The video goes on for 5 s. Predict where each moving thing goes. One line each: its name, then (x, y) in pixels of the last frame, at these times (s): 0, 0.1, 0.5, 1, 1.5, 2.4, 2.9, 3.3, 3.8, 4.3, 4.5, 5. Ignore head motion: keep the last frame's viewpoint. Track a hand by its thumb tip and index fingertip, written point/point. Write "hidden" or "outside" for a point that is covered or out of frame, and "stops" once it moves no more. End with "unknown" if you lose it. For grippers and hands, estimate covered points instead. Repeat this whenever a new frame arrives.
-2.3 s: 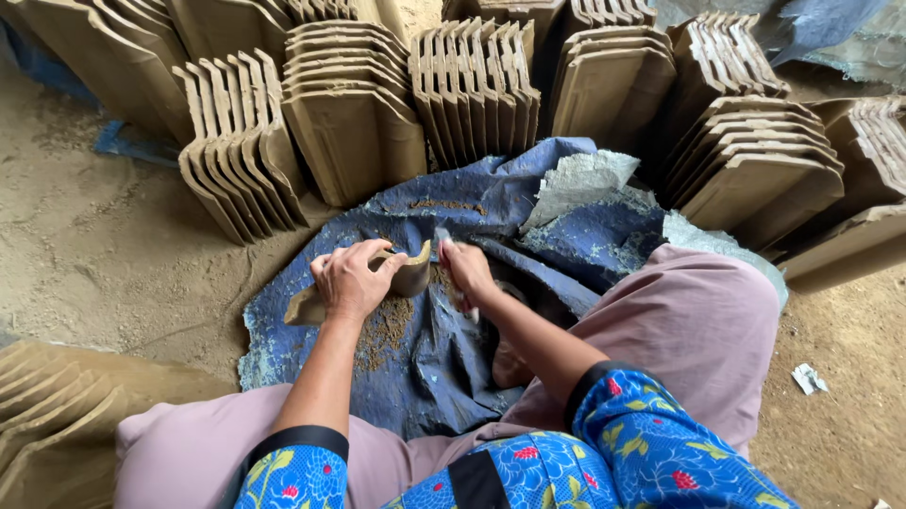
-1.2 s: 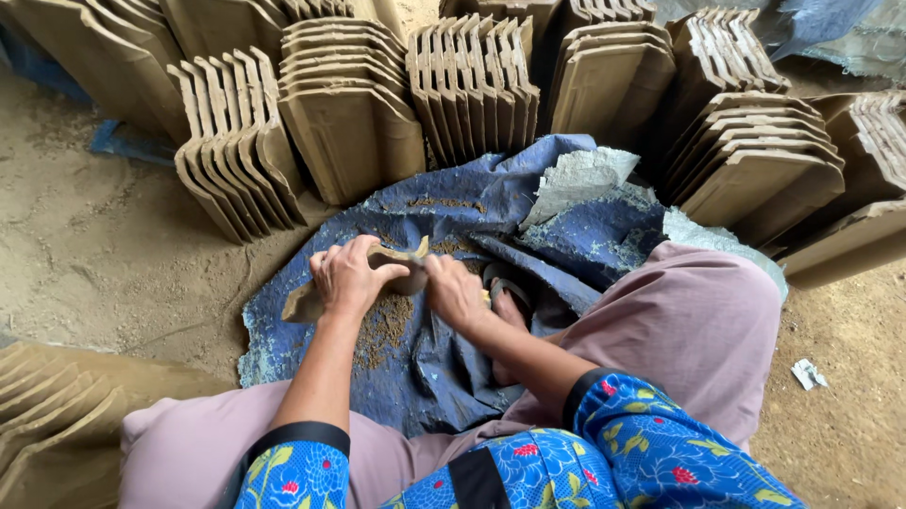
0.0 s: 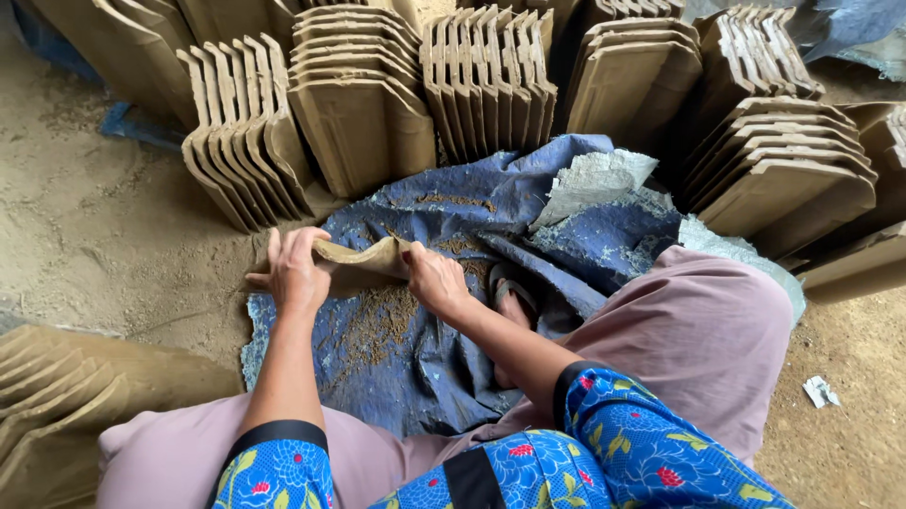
curved clay roof tile: (354, 264) (354, 263) (361, 262) (354, 266) (360, 264) (344, 270) (354, 267) (354, 268) (345, 267) (358, 271) (347, 294) (355, 277)
small knife with cloth-wrapped handle: (408, 252) (405, 253) hidden hidden hidden (399, 249) (437, 262) (430, 260) (422, 257) (455, 283) (449, 300) (443, 301)
left hand: (320, 261)/(328, 241) (364, 263)/(323, 236) (351, 263)/(309, 246) (338, 262)/(300, 247) (342, 264)/(300, 246) (334, 272)/(294, 253) (336, 274)/(293, 253) (340, 273)/(299, 252) (327, 277)/(286, 260) (334, 258)/(308, 260) (240, 256)/(234, 290) (331, 291)/(319, 274)
right hand: (415, 263)/(418, 265) (414, 261)/(416, 263) (434, 266)/(439, 270) (421, 263)/(425, 267) (447, 267)/(450, 273) (409, 261)/(413, 259) (439, 266)/(441, 266) (418, 257)/(421, 258) (424, 265)/(430, 266) (447, 257)/(448, 280) (434, 281)/(442, 292) (433, 285)/(440, 288)

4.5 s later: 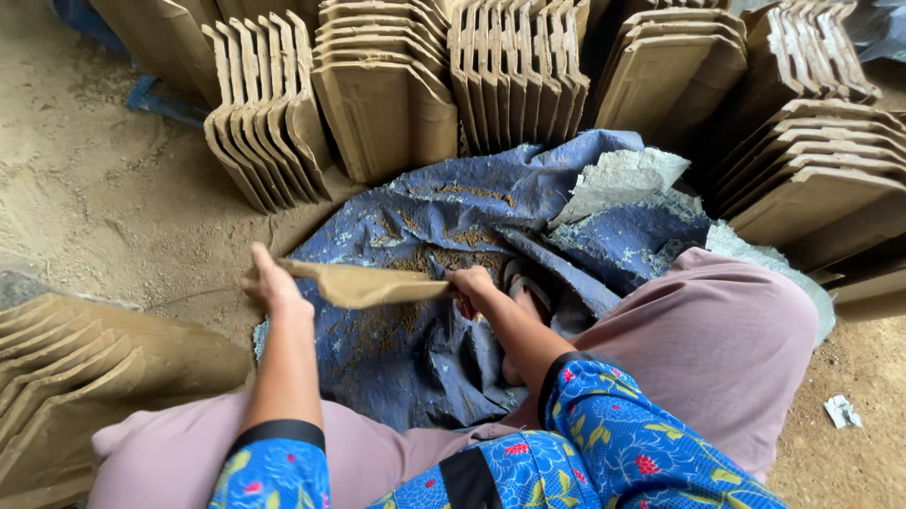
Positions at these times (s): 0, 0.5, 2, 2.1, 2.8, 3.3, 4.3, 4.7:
curved clay roof tile: (361, 284) (370, 268) (392, 264) (393, 264) (401, 250) (402, 251) (378, 272) (375, 275)
small knife with cloth-wrapped handle: (462, 296) (456, 296) (456, 221) (460, 218) (381, 257) (367, 271) (448, 264) (451, 261)
left hand: (257, 241)/(250, 274) (345, 281)/(334, 263) (350, 294)/(355, 267) (351, 294)/(356, 269) (347, 238)/(367, 255) (347, 245)/(365, 262) (365, 260)/(363, 262) (354, 264)/(354, 258)
right hand: (447, 275)/(455, 287) (447, 280)/(453, 283) (465, 231)/(461, 230) (468, 230)/(468, 232) (379, 245)/(373, 267) (369, 251)/(368, 278) (374, 261)/(373, 260) (395, 259)/(387, 253)

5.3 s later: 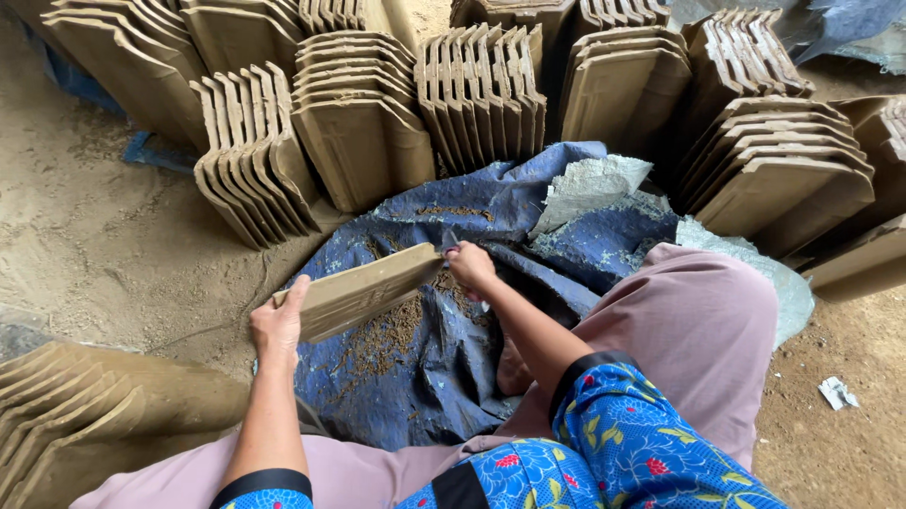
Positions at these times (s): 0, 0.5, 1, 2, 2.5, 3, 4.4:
curved clay roof tile: (357, 293) (342, 299) (347, 298) (333, 309) (330, 312) (330, 319) (321, 327)
small knife with cloth-wrapped handle: (452, 253) (428, 266) (445, 262) (418, 270) (415, 272) (418, 281) (415, 272)
left hand: (307, 285)/(300, 296) (281, 291)/(269, 313) (283, 288)/(269, 310) (261, 308)/(248, 328) (255, 316)/(236, 339) (259, 327)/(248, 345) (362, 308)/(366, 296)
right hand: (446, 261)/(448, 264) (434, 276)/(434, 276) (454, 268)/(455, 271) (415, 277)/(417, 283) (412, 280)/(416, 285) (410, 291)/(418, 288) (409, 284)/(410, 287)

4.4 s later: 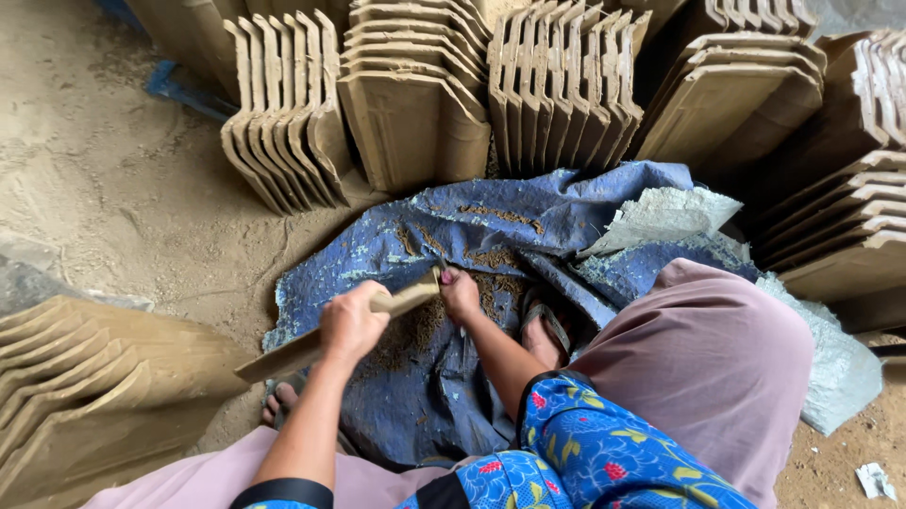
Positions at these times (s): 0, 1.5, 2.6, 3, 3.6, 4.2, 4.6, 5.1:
curved clay roof tile: (340, 328) (391, 282) (434, 266) (418, 266) (408, 281) (393, 292) stops
small knife with cloth-wrapped handle: (444, 273) (366, 311) (428, 238) (448, 215) (426, 257) (400, 277) (414, 273) (466, 304)
left hand: (385, 313)/(391, 300) (355, 289)/(359, 280) (435, 305)/(431, 288) (403, 295)/(402, 280) (395, 296)/(380, 264) (381, 298)/(372, 272) (375, 296)/(366, 271) (372, 295)/(367, 279)
right hand: (436, 285)/(437, 287) (356, 311)/(376, 330) (499, 206)/(509, 212) (443, 210)/(451, 221) (425, 258)/(442, 278) (393, 293)/(408, 295) (402, 281)/(418, 295) (404, 294)/(402, 288)

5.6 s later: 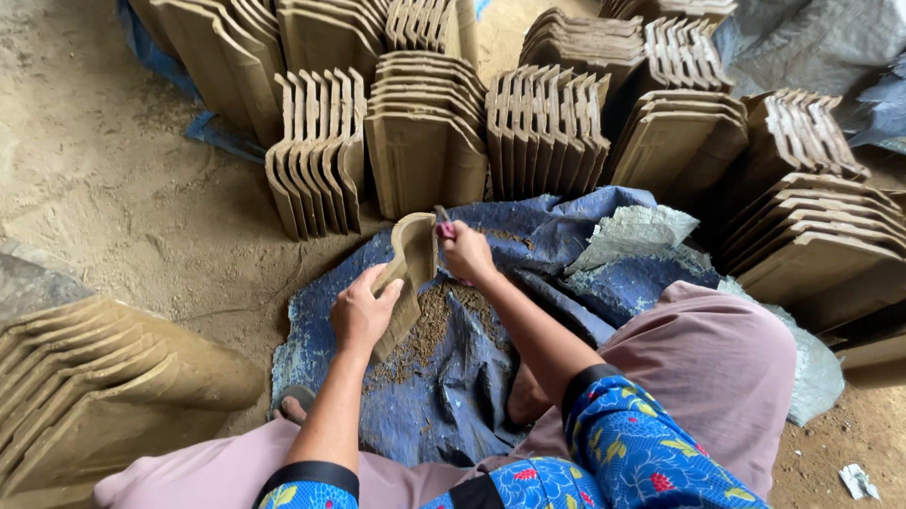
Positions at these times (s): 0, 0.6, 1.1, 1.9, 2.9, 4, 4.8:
curved clay roof tile: (405, 276) (385, 275) (388, 292) (318, 310) (326, 315) (167, 303) (161, 308)
small knife with cloth-wrapped handle: (444, 228) (454, 284) (446, 216) hidden (401, 267) (326, 327) (320, 149)
curved clay roof tile: (275, 150) (275, 150) (275, 150) (275, 150) (275, 150) (275, 150) (296, 152)
left hand: (398, 285)/(387, 268) (354, 269)/(341, 262) (293, 312)/(303, 320) (283, 295)/(314, 299) (354, 363)/(331, 347) (156, 306)/(109, 318) (293, 127)/(304, 106)
right hand: (441, 240)/(444, 242) (457, 292)/(458, 297) (416, 241)/(433, 190) (328, 344)/(316, 309) (343, 272)/(345, 270) (314, 345)/(322, 347) (317, 124)/(314, 162)

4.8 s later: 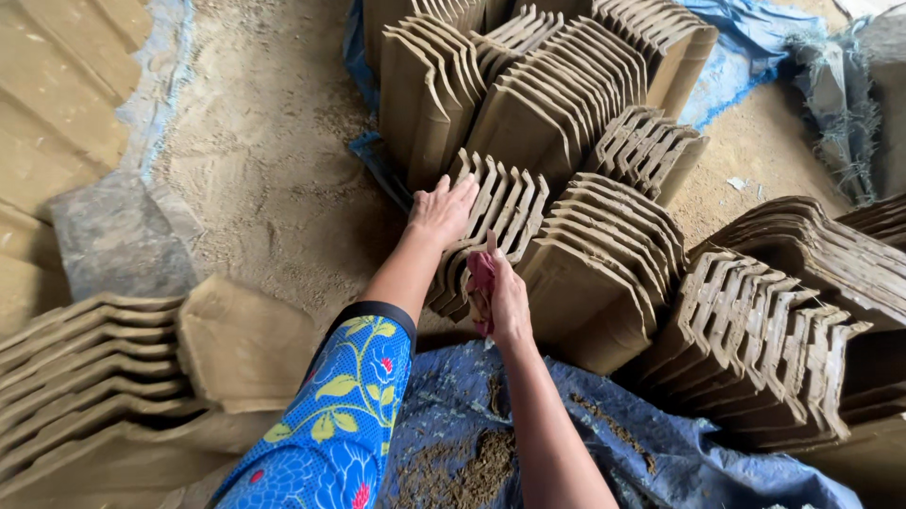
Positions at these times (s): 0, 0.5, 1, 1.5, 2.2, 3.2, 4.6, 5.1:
small knife with cloth-wrapped handle: (483, 271) (472, 254) (416, 296) (466, 362) (616, 441) (606, 494) (536, 458) (581, 434)
curved clay roof tile: (444, 226) (427, 220) (374, 282) (412, 422) outside outside outside outside
left hand: (457, 206)/(477, 187) (436, 206)/(439, 204) (375, 276)/(373, 276) (391, 376)/(391, 361) (480, 484)/(473, 449) outside/(512, 469) outside/(508, 462) outside/(514, 472)
right hand: (494, 246)/(468, 281) (458, 261)/(459, 259) (400, 309)/(415, 312) (442, 379)/(463, 369) (612, 454)/(607, 426) outside/(577, 506) (555, 492)/(555, 480) (595, 463)/(588, 454)

